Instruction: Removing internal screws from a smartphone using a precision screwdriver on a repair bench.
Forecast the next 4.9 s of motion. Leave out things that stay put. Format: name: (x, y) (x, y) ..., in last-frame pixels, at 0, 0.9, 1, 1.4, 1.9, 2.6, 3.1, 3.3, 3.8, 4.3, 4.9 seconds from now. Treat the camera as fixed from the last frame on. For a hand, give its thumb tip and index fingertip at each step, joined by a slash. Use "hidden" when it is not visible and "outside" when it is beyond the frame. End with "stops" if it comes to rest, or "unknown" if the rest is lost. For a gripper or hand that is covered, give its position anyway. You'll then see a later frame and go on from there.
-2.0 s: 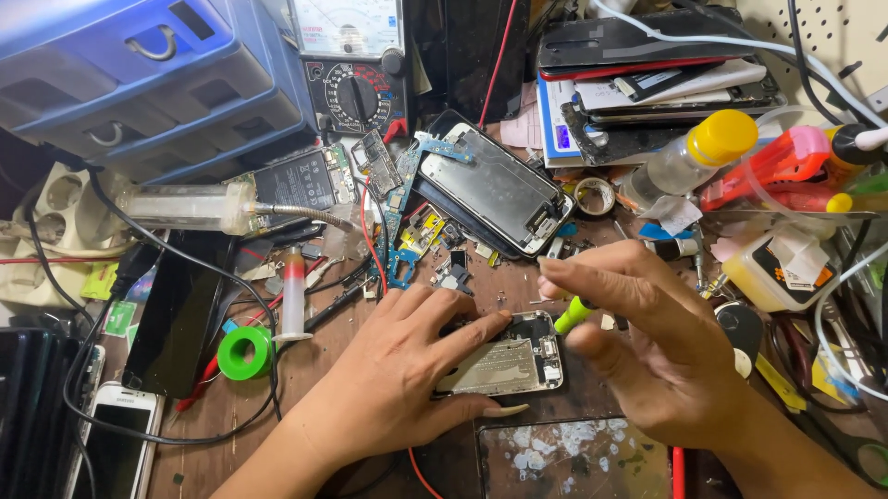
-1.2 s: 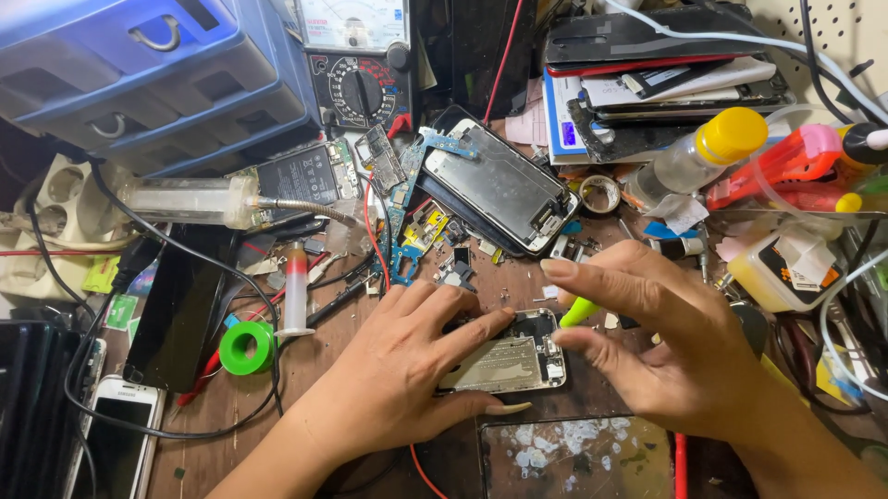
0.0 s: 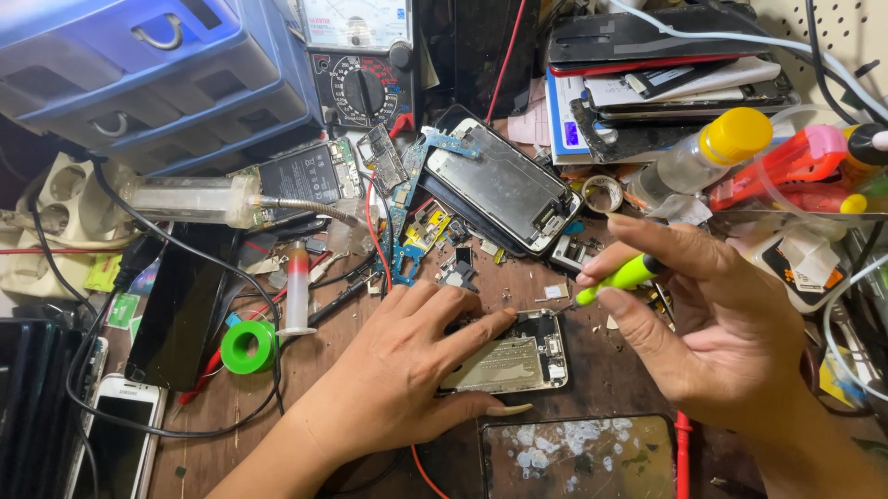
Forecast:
lime green precision screwdriver: (620, 279) (604, 265) (605, 263) (606, 263) (611, 262) (636, 262) (625, 311) (618, 313) (614, 314) (613, 340) (596, 347)
left hand: (509, 408)/(514, 314) (515, 419)/(516, 325) (518, 421)/(516, 324) (525, 431)/(516, 324) (529, 430)/(520, 329) (524, 429)/(521, 326) (524, 405)/(519, 322) stops
right hand: (604, 299)/(619, 225) (578, 267)/(619, 235) (575, 266)/(620, 233) (579, 263)/(624, 230) (580, 263)/(629, 225) (605, 258)/(662, 220) (596, 326)/(618, 284) (589, 328)/(619, 284) (586, 329)/(609, 290) (592, 373)/(645, 330) (612, 360)/(609, 337)

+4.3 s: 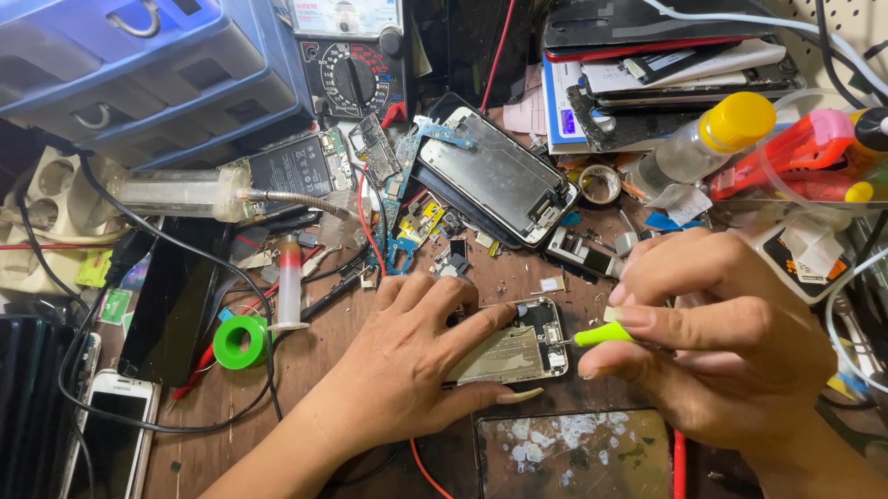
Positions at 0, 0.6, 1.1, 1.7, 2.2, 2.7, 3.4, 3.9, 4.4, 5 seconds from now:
lime green precision screwdriver: (605, 334) (587, 342) (577, 341) (585, 347) (601, 318) (590, 330) (588, 328) (589, 326) (578, 331) (618, 282)
right hand: (584, 368)/(637, 324) (604, 355)/(600, 331) (611, 347)/(582, 337) (613, 362)/(590, 352) (618, 305)/(584, 282) (600, 368)/(563, 301) (595, 328)/(569, 291) (594, 354)/(565, 289) (570, 345)/(566, 305) (601, 309)/(625, 232)

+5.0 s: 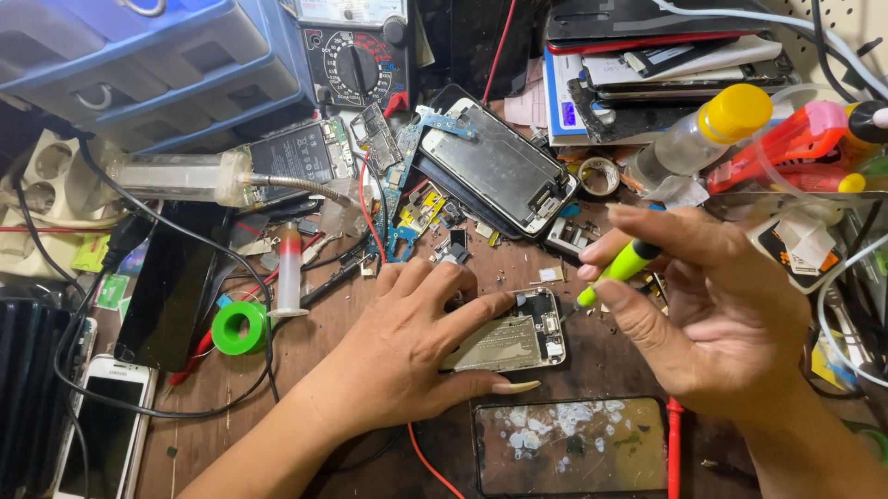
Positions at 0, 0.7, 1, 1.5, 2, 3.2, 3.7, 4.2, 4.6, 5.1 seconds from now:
lime green precision screwdriver: (617, 269) (615, 237) (608, 238) (607, 236) (611, 236) (613, 295) (613, 290) (612, 290) (603, 314) (597, 326)
left hand: (512, 386)/(510, 299) (508, 405)/(515, 323) (509, 403)/(514, 322) (515, 416)/(515, 326) (523, 420)/(521, 324) (519, 390)/(514, 308) stops
right hand: (599, 296)/(625, 220) (591, 237)/(651, 202) (583, 243)/(638, 206) (582, 238)/(635, 205) (584, 239)/(638, 202) (585, 310)/(630, 270) (585, 305)/(629, 265) (585, 304)/(625, 261) (581, 363)/(649, 310) (598, 377)/(640, 341)

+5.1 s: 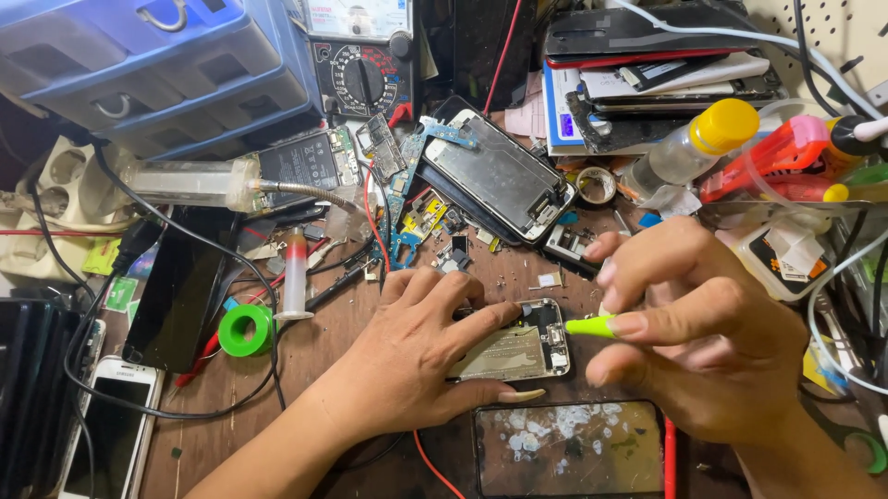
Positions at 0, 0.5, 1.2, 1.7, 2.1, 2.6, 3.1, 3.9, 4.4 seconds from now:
lime green precision screwdriver: (594, 326) (583, 313) (592, 314) (587, 316) (590, 306) (569, 315) (585, 313) (631, 234) (617, 229)
right hand: (595, 375)/(635, 339) (614, 310)/(591, 301) (627, 325)/(570, 293) (607, 317)/(577, 297) (613, 306)/(572, 273) (620, 361)/(583, 322) (600, 328)/(572, 285) (617, 231)/(658, 183) (615, 231)/(643, 195)

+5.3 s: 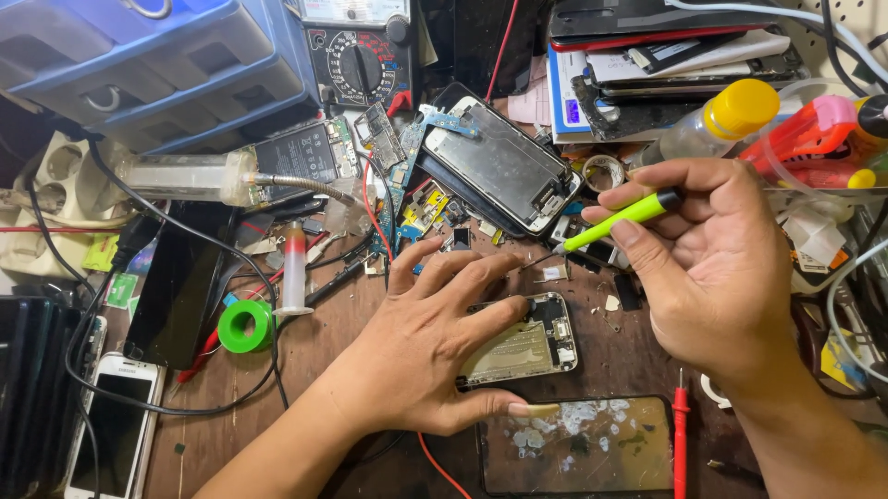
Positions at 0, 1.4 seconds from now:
lime green precision screwdriver: (617, 220) (655, 225)
right hand: (616, 224)/(647, 183) (648, 222)/(715, 165)

